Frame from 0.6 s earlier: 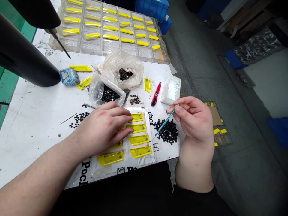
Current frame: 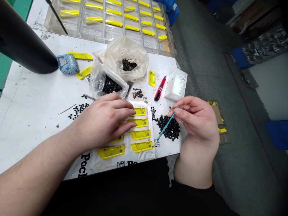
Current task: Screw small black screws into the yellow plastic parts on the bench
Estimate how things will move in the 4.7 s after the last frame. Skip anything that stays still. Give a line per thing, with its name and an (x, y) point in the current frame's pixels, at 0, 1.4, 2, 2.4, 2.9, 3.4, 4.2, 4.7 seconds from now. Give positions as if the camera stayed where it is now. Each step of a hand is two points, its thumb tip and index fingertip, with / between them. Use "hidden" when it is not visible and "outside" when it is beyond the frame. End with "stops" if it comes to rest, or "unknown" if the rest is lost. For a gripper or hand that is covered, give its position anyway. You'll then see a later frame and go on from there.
thin blue applicator stick: (167, 124) (165, 123) (167, 123) (170, 123) (171, 124) (196, 126) (193, 85) (191, 87)
left hand: (136, 124)/(136, 116) (136, 124)/(136, 116) (135, 124)/(137, 116) (135, 124)/(137, 116) (135, 124)/(137, 117) (135, 124)/(136, 114) (131, 115)/(131, 110) (130, 113)/(128, 111)
right hand: (174, 110)/(174, 107) (172, 111)/(173, 107) (173, 111)/(176, 107) (176, 112)/(179, 109) (177, 116)/(182, 111) (217, 114)/(216, 115) (208, 88)/(211, 88) (201, 93)/(202, 90)

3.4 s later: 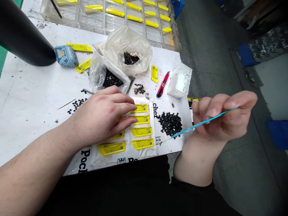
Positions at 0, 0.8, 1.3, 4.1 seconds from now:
thin blue applicator stick: (202, 123) (195, 82) (192, 84) (189, 96)
left hand: (137, 120)/(137, 111) (133, 111)/(132, 106) (132, 108)/(130, 106) outside
right hand: (229, 110)/(224, 112) (216, 83)/(219, 84) (208, 88)/(209, 86) (194, 138)/(191, 133)

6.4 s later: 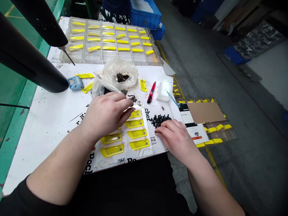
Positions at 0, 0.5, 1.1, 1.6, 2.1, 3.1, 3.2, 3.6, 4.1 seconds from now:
small black screw: (156, 131) (146, 112) (143, 107) (139, 112) stops
left hand: (132, 110)/(129, 109) (130, 109)/(128, 110) (131, 113)/(129, 113) (132, 117)/(132, 116) (132, 118)/(131, 118) (132, 118)/(132, 118) (132, 118)/(133, 117) (131, 117)/(133, 114) (130, 115)/(132, 114)
right hand: (158, 132)/(156, 132) (149, 112)/(146, 111) (146, 106)/(145, 107) (142, 111)/(141, 112) (142, 113)/(141, 113) (152, 111)/(149, 112) (153, 113)/(149, 115) (151, 118)/(150, 120) (149, 115)/(149, 119)

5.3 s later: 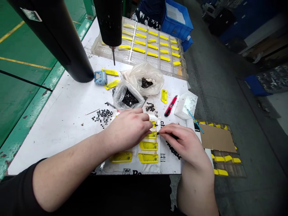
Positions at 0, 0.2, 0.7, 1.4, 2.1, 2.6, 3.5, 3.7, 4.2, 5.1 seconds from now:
small black screw: hidden hidden hidden hidden hidden hidden hidden hidden (164, 147) (158, 149)
left hand: (151, 131)/(146, 130) (150, 135)/(145, 134) (148, 134)/(143, 136) (147, 134)/(143, 136) (148, 134)/(143, 136) (148, 135)/(143, 135) (149, 138)/(146, 136) (149, 139)/(145, 137) (149, 150)/(146, 145) (148, 147)/(144, 146)
right hand: (162, 133)/(158, 134) (162, 133)/(158, 134) (161, 134)/(158, 136) (160, 135)/(160, 137) (159, 136)/(158, 138) (168, 134)/(166, 131) (171, 139)/(170, 140) (175, 140)/(174, 138) (168, 147)/(166, 146) (161, 146)/(158, 146)

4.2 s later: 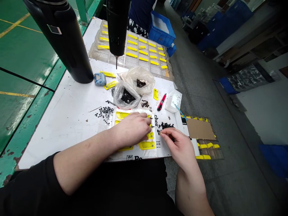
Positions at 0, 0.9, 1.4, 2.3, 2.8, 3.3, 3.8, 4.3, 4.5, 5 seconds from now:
small black screw: (159, 133) (154, 136) stops
small black screw: hidden hidden hidden (160, 131) (161, 139) (157, 144) stops
left hand: (147, 138)/(144, 135) (146, 137)/(143, 136) (146, 139)/(143, 136) (145, 139)/(142, 136) (145, 137)/(141, 136) (147, 142)/(144, 138) (147, 150)/(144, 146) stops
right hand: (162, 133)/(160, 134) (157, 135)/(154, 135) (161, 131)/(159, 131) (162, 133)/(161, 134) (164, 142)/(163, 143) (162, 145)/(157, 144) (161, 146)/(154, 148) (161, 146)/(153, 150) (160, 145)/(154, 148) (160, 146)/(156, 147)

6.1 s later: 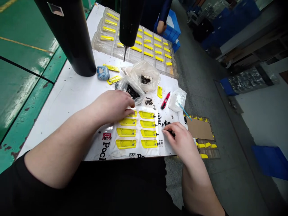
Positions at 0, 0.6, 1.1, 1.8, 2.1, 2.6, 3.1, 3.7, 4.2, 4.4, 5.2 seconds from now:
small black screw: (163, 130) (152, 110) (136, 112) (136, 114) (137, 114) (137, 114) (137, 114) (137, 114) hidden hidden hidden
small black screw: hidden hidden hidden hidden hidden hidden (160, 120) (136, 121) stops
left hand: (133, 110)/(131, 109) (132, 109)/(129, 109) (128, 113)/(126, 113) (128, 112)/(125, 113) (128, 113)/(126, 113) (128, 111)/(128, 110) (128, 113)/(126, 112) (126, 122)/(129, 122) stops
right hand: (165, 129)/(165, 131) (155, 111)/(155, 111) (140, 111)/(140, 113) (140, 113)/(138, 116) (153, 111)/(150, 110) (163, 125)/(163, 125) (161, 120)/(161, 123) (139, 121)/(137, 121) (140, 122)/(139, 123) stops

